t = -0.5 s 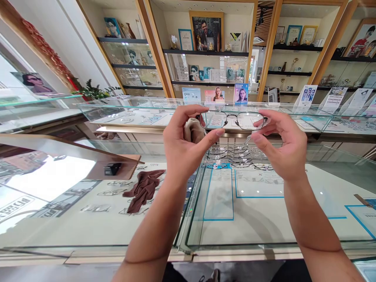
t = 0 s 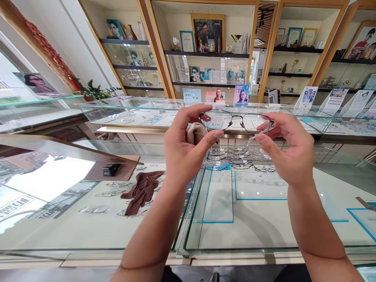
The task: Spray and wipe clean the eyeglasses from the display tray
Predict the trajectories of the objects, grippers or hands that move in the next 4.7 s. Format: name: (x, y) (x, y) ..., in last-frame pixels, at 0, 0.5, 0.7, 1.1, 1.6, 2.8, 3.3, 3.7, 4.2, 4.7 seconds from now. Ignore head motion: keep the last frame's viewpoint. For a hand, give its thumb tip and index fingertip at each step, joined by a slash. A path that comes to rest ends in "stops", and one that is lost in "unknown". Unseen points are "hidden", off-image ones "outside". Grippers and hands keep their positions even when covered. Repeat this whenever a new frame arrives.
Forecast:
left hand: (224, 131)/(213, 110) (223, 130)/(205, 110) (222, 130)/(201, 110) (224, 130)/(204, 110) (228, 131)/(203, 115) (226, 126)/(206, 115) (225, 127)/(203, 115) (225, 126)/(203, 116) (225, 126)/(207, 114) (224, 126)/(203, 115)
right hand: (255, 134)/(259, 118) (257, 132)/(266, 117) (258, 132)/(267, 118) (259, 130)/(266, 119) (259, 129)/(264, 119) (261, 128)/(269, 115) (259, 128)/(264, 116) (258, 128)/(263, 117) (259, 130)/(267, 117) (259, 129)/(266, 114)

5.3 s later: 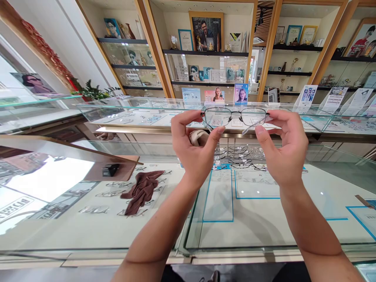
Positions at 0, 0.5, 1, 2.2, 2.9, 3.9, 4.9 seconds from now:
black thin-framed eyeglasses: (236, 117) (236, 117) (235, 117) (235, 116) (229, 119) stops
left hand: (223, 126)/(201, 114) (223, 125)/(205, 114) (222, 125)/(204, 114) (221, 125)/(202, 111) (222, 126)/(198, 110) (223, 128)/(192, 112) (226, 130)/(199, 111)
right hand: (257, 127)/(264, 113) (258, 128)/(266, 114) (258, 128)/(266, 114) (256, 129)/(264, 115) (249, 133)/(257, 118) (263, 121)/(258, 117) (266, 121)/(261, 118)

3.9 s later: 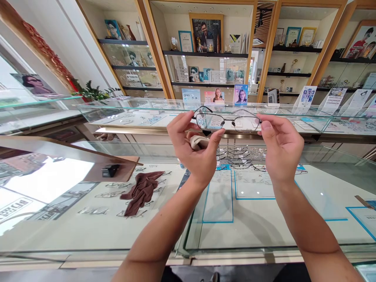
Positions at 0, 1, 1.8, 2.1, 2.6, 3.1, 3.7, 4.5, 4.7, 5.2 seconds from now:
black thin-framed eyeglasses: (228, 121) (229, 122) (231, 125) (231, 125) (232, 124) (233, 147) (235, 161) (264, 166) stops
beige cleaning cloth: (199, 142) (202, 142) (202, 144) (201, 141) (221, 156) (225, 172) (223, 179) (214, 167) stops
left hand: (223, 129)/(192, 113) (225, 131)/(198, 112) (226, 130)/(199, 118) (224, 128)/(202, 115) (223, 124)/(219, 122) (237, 132)/(234, 149) (246, 147)/(237, 154) (230, 174)/(215, 176) (229, 175)/(215, 178) (224, 176)/(213, 178)
right hand: (262, 122)/(258, 118) (265, 122)/(260, 119) (261, 121)/(259, 123) (264, 122)/(260, 123) (264, 125)/(254, 115) (236, 150)/(230, 136) (242, 153)/(235, 154) (268, 156)/(266, 159) (270, 159)/(268, 162) (268, 161)/(267, 164)

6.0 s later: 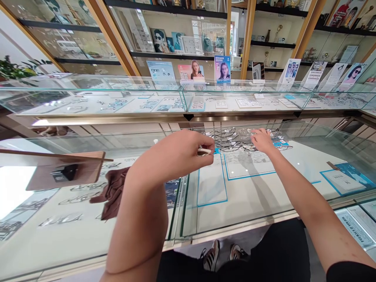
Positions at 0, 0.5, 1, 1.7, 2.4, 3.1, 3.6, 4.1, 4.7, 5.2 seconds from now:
beige cleaning cloth: (204, 150) (203, 146) (199, 172) (203, 182) (203, 186) (204, 177) (199, 173) (196, 170) (206, 179) (207, 176)
clear light-framed eyeglasses: hidden hidden (208, 148) (209, 158) (209, 160) (218, 162) (228, 155) (231, 151) (226, 155) (229, 144)
left hand: (207, 156)/(203, 162) (211, 152)/(208, 158) (207, 159)/(204, 157) (210, 166)/(204, 163) (216, 157)/(212, 163) (224, 157)/(218, 165) (209, 151)/(200, 159) (196, 144)/(195, 150) (223, 160)/(218, 163) (219, 153)/(214, 157)
right hand: (252, 137)/(249, 141) (253, 131)/(248, 133) (234, 137)/(226, 142) (222, 158)/(213, 154) (220, 169)/(209, 158) (221, 157)/(222, 161) (230, 155)/(234, 157) (233, 147)/(235, 148) (231, 150)/(231, 152) (232, 148)/(232, 149)

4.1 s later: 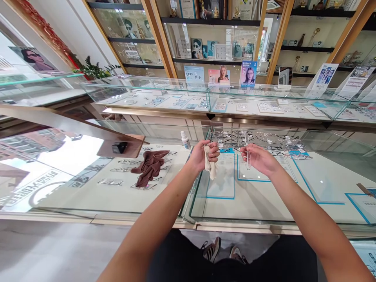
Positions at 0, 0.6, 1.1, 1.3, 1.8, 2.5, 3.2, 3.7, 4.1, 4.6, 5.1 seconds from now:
beige cleaning cloth: (210, 164) (218, 174) (219, 171) (219, 170) (217, 170) (214, 172) (177, 146) (176, 150) (181, 149) (194, 151) (216, 170)
clear light-framed eyeglasses: (245, 152) (240, 155) (243, 145) (251, 139) (264, 135) (268, 131) (265, 130) (264, 131) (264, 131) (264, 132) (251, 143)
small white spray bottle: (185, 140) (185, 140) (185, 140) (185, 140) (185, 140) (185, 140) (185, 140) (185, 140) (185, 138) (186, 134) (201, 150)
left hand: (214, 141)/(212, 146) (236, 159)/(231, 162) (233, 152)/(228, 155) (230, 148)/(226, 151) (223, 155)/(220, 156) (217, 157)/(213, 158) (171, 125)/(168, 129) (174, 135)/(174, 138) (193, 135)/(183, 134) (197, 136)/(193, 134) (193, 126)/(205, 154)
right hand: (247, 148)/(249, 150) (244, 151)/(245, 153) (246, 149)/(245, 150) (249, 147)/(248, 146) (262, 138)/(263, 138) (266, 136)/(267, 136) (264, 137)/(264, 136) (263, 138)/(264, 137) (262, 138)/(264, 138) (262, 138)/(262, 139) (251, 147)/(252, 149)

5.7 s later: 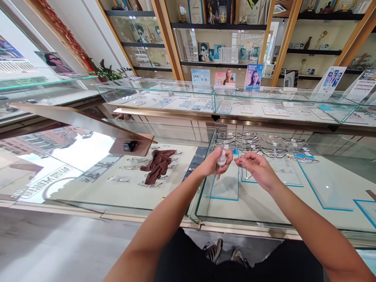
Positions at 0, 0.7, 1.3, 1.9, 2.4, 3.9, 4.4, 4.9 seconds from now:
beige cleaning cloth: (218, 172) (225, 171) (208, 149) (191, 151) (191, 147) (223, 164) (228, 161) (228, 162)
clear light-framed eyeglasses: (241, 156) (246, 153) (255, 148) (254, 146) (253, 146) (252, 151) (242, 162) (242, 163)
small white spray bottle: (222, 159) (230, 166) (203, 134) (193, 137) (193, 139) stops
left hand: (220, 145)/(224, 163) (239, 159)/(238, 165) (209, 133)/(206, 134) (198, 140)/(195, 139) (199, 142)/(195, 140) (227, 148)/(222, 149) (230, 148)/(226, 150) (232, 150)/(229, 153)
right hand: (242, 159)/(243, 162) (246, 155)/(247, 159) (256, 149)/(256, 150) (255, 149)/(256, 151) (254, 149)/(255, 151) (252, 152)/(253, 154) (245, 159)/(244, 161) (246, 157)/(246, 159)

